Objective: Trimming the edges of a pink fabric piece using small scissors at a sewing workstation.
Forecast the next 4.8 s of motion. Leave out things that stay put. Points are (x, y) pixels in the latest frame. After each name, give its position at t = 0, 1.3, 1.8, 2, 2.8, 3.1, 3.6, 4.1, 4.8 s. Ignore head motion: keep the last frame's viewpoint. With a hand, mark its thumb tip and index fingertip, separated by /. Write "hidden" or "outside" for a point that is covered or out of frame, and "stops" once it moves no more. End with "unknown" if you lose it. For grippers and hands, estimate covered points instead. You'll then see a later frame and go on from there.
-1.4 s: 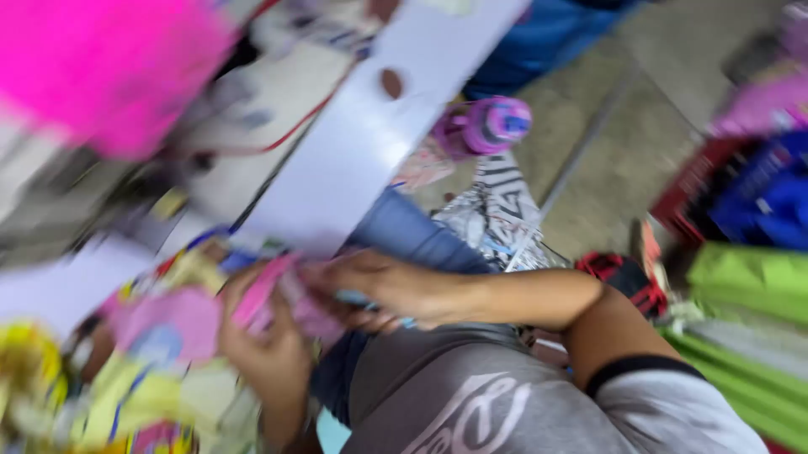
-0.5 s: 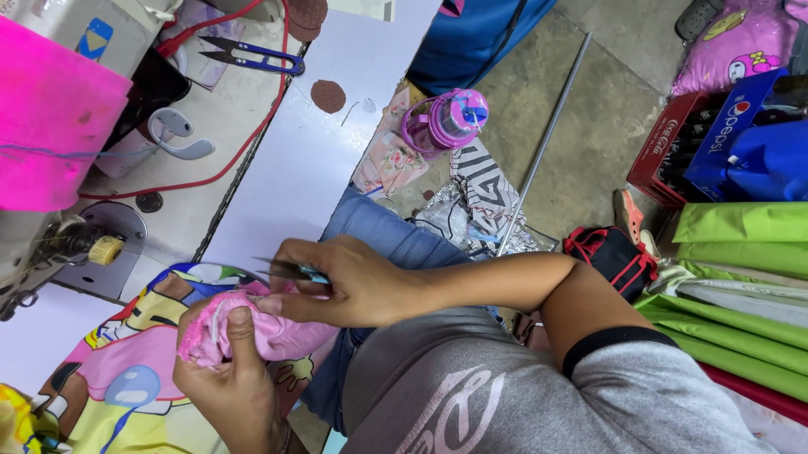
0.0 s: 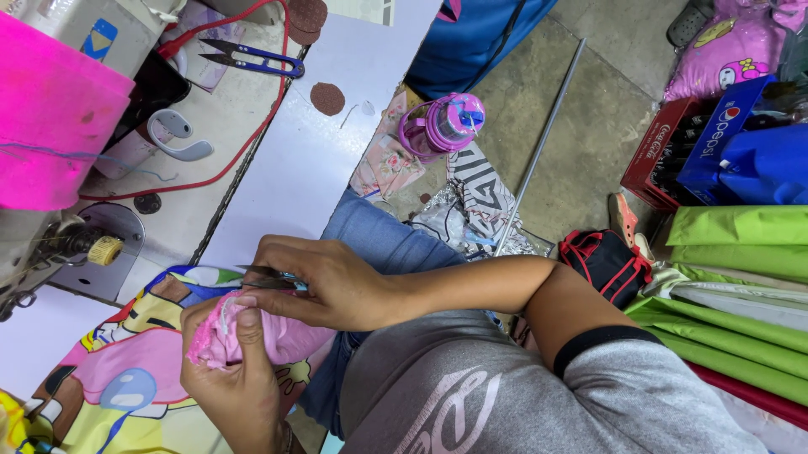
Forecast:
pink fabric piece with elastic edge: (263, 333) (254, 339) (255, 344) (253, 345) (237, 356) (239, 351) (243, 348) (240, 351) (229, 362)
light blue thread snips: (275, 279) (272, 292) (268, 297) (268, 296) (273, 293) (275, 294) (286, 284) (285, 277) (281, 290)
left hand: (245, 305)/(243, 299) (232, 315)/(242, 327) (234, 314)/(236, 311) (234, 321)/(225, 311) (214, 336)/(204, 331) (221, 337)/(205, 328) (229, 329)/(226, 328) (235, 330)/(217, 333) (206, 358)/(192, 361)
right hand: (251, 302)/(257, 286) (250, 308)/(239, 299) (250, 320)/(244, 296) (246, 320)/(244, 298) (249, 331)/(235, 313) (255, 331)/(241, 314) (255, 330)/(238, 311) (256, 315)/(242, 311) (257, 323)/(255, 323)

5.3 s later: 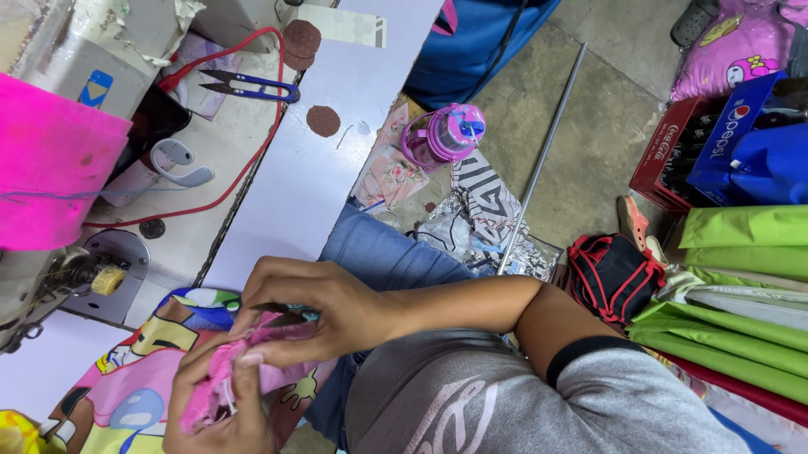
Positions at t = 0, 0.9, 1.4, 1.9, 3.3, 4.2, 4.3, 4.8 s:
pink fabric piece with elastic edge: (240, 358) (256, 364) (261, 367) (262, 368) (257, 367) stops
right hand: (252, 364)/(233, 327) (258, 337)/(243, 326) (253, 344)/(245, 334) (254, 340)/(247, 334) (254, 333)/(251, 330) (257, 340)/(249, 333) stops

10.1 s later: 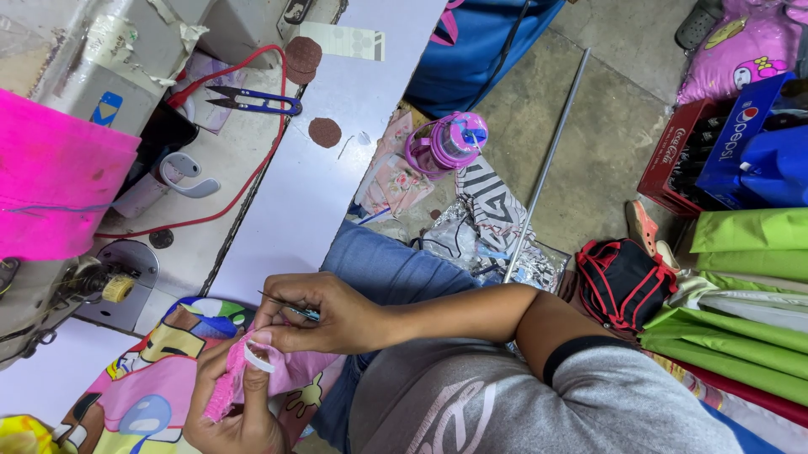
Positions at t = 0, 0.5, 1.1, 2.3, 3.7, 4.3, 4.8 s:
pink fabric piece with elastic edge: (258, 367) (259, 367) (268, 362) (256, 354) (275, 345) stops
light blue thread snips: (292, 305) (291, 305) (301, 299) (330, 348) (345, 346) stops
left hand: (260, 350)/(250, 337) (261, 347)/(250, 337) (255, 348)/(249, 340) (236, 329)/(247, 321) (266, 319)/(272, 312) (267, 317)/(272, 312) (264, 320)/(261, 316)
right hand: (258, 340)/(253, 336) (259, 339)/(254, 336) (278, 315)/(263, 330) (297, 318)/(299, 363) (289, 324)/(303, 358) (288, 322)/(306, 357) (288, 329)/(307, 364)

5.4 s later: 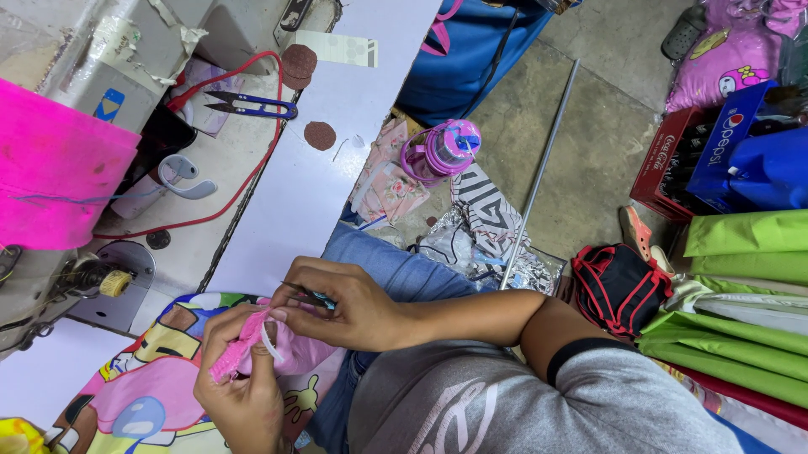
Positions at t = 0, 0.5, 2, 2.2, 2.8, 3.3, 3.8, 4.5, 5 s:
light blue thread snips: (311, 296) (309, 300) (312, 301) (312, 302) (313, 303) (312, 302) (311, 302) (303, 305) (298, 307)
left hand: (262, 326)/(266, 316) (263, 328)/(264, 318) (270, 332)/(267, 320) (269, 335)/(265, 323) (272, 335)/(269, 320) (274, 333)/(269, 324) (272, 333)/(268, 322) (246, 335)/(240, 330) (252, 339)/(249, 330)
right hand: (277, 314)/(272, 306) (278, 316)/(273, 305) (277, 316)/(276, 311) (275, 321)/(272, 315) (278, 319)/(275, 311) (279, 315)/(275, 310) (279, 316)/(275, 309) (442, 211)/(450, 211) (268, 339)/(253, 321)

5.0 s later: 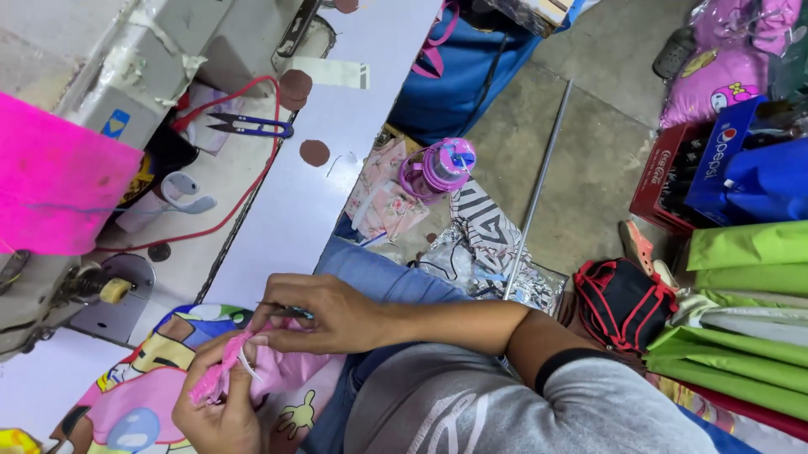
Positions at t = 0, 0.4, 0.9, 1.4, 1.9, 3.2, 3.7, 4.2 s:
pink fabric piece with elastic edge: (261, 363) (262, 362) (259, 367) (257, 354) (249, 360) (239, 375) (256, 361) (266, 364)
light blue thread snips: (290, 313) (285, 308) (279, 311) (282, 304) (297, 333) (289, 345) (285, 331) (281, 315)
left hand: (247, 346)/(244, 338) (253, 345)/(246, 334) (251, 346)/(238, 334) (232, 332)/(226, 322) (237, 336)/(235, 321) (238, 340)/(242, 336) (242, 341)/(243, 334) (262, 344)/(261, 334)
right hand: (261, 343)/(247, 327) (258, 335)/(259, 326) (255, 338)/(256, 326) (279, 310)/(289, 316) (285, 329)/(269, 342) (272, 326)/(285, 360) (289, 362)/(287, 373) (267, 330)/(254, 316)

